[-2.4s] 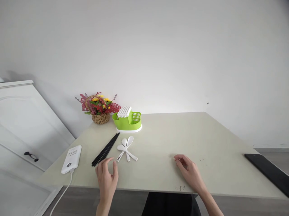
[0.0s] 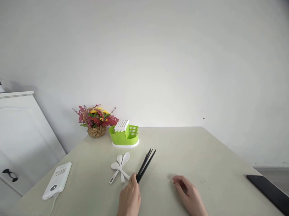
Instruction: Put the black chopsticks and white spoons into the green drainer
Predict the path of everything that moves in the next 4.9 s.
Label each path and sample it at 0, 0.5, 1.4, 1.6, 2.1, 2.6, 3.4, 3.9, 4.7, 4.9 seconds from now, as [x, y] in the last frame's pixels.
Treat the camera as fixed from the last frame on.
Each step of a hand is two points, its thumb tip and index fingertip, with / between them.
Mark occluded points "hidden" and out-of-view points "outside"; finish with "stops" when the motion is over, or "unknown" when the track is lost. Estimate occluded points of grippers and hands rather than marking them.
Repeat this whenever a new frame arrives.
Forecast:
bunch of black chopsticks: [143, 170] [147, 172] [148, 178] stops
bunch of white spoons: [121, 167] [121, 167] [121, 164] [120, 164] [118, 165] [165, 169] [173, 164] [172, 168] [176, 173] [176, 173]
green drainer: [124, 136] [124, 136] [124, 136] [124, 136] [124, 136] [124, 136] [124, 136] [124, 136] [126, 135] [134, 134]
left hand: [131, 187]/[136, 176] [137, 189]/[141, 176] [125, 169]/[116, 162] [119, 171]/[114, 163] [118, 170]/[119, 175] [163, 184]/[163, 172] [129, 178]/[128, 175] [128, 177]/[128, 174] [127, 131]/[123, 125] [136, 132]/[132, 125]
right hand: [175, 182]/[173, 183] [174, 180]/[171, 182] [160, 182]/[155, 172] [160, 182]/[155, 174] [160, 181]/[156, 176] [162, 167]/[156, 177] [175, 172]/[173, 163] [179, 177]/[173, 170] [198, 172]/[198, 170] [197, 171]/[196, 168]

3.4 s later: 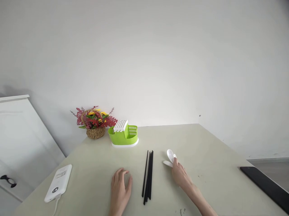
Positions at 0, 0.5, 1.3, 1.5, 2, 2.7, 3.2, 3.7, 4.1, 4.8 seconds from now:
bunch of white spoons: [172, 161] [171, 165] [176, 170] stops
green drainer: [124, 135] [124, 135] [125, 135] [133, 134] [154, 132] [159, 134] stops
left hand: [130, 177]/[128, 174] [129, 176]/[129, 173] [126, 131]/[122, 126] [135, 132]/[131, 125] [159, 130]/[157, 123] [143, 167]/[137, 154] [135, 189]/[136, 174] [137, 193]/[140, 177] stops
right hand: [174, 169]/[172, 161] [178, 173]/[172, 167] [196, 167]/[195, 165] [194, 166]/[194, 163] [189, 167]/[191, 161] [191, 169]/[189, 164] [191, 172]/[187, 169] stops

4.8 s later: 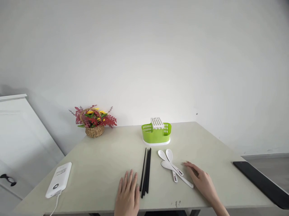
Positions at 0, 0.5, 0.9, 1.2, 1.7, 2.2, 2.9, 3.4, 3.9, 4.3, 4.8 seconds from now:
pair of black chopsticks: hidden hidden hidden hidden hidden hidden [143, 170] [143, 168] [139, 162] [137, 153] [150, 169]
left hand: [137, 188]/[138, 173] [137, 188]/[138, 173] [139, 189]/[138, 173] [141, 190]/[138, 173] [141, 190]/[139, 173] [143, 192]/[139, 173] [141, 190]/[139, 173] [141, 173]/[140, 168] [136, 164]/[139, 166] [137, 156]/[138, 158] [152, 164]/[151, 164]
right hand: [189, 168]/[184, 166] [189, 168]/[184, 166] [189, 168]/[185, 166] [189, 169]/[185, 166] [190, 169]/[185, 166] [190, 169]/[185, 166] [190, 168]/[185, 166] [190, 168]/[185, 166] [190, 168]/[185, 166] [190, 168]/[185, 166] [177, 173]/[173, 173]

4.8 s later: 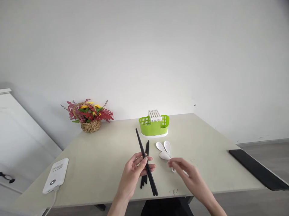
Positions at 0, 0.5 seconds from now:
right hand: [174, 164]/[169, 164] [155, 183]/[148, 189]

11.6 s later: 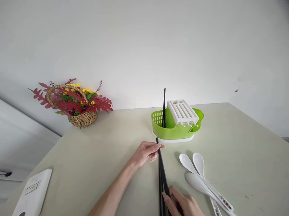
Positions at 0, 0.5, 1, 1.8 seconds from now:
pair of black chopsticks: [163, 173] [165, 172] [163, 170] [141, 102]
left hand: [160, 146]/[165, 150] [164, 152]/[166, 157] [161, 148]/[162, 156] [127, 81]/[128, 86]

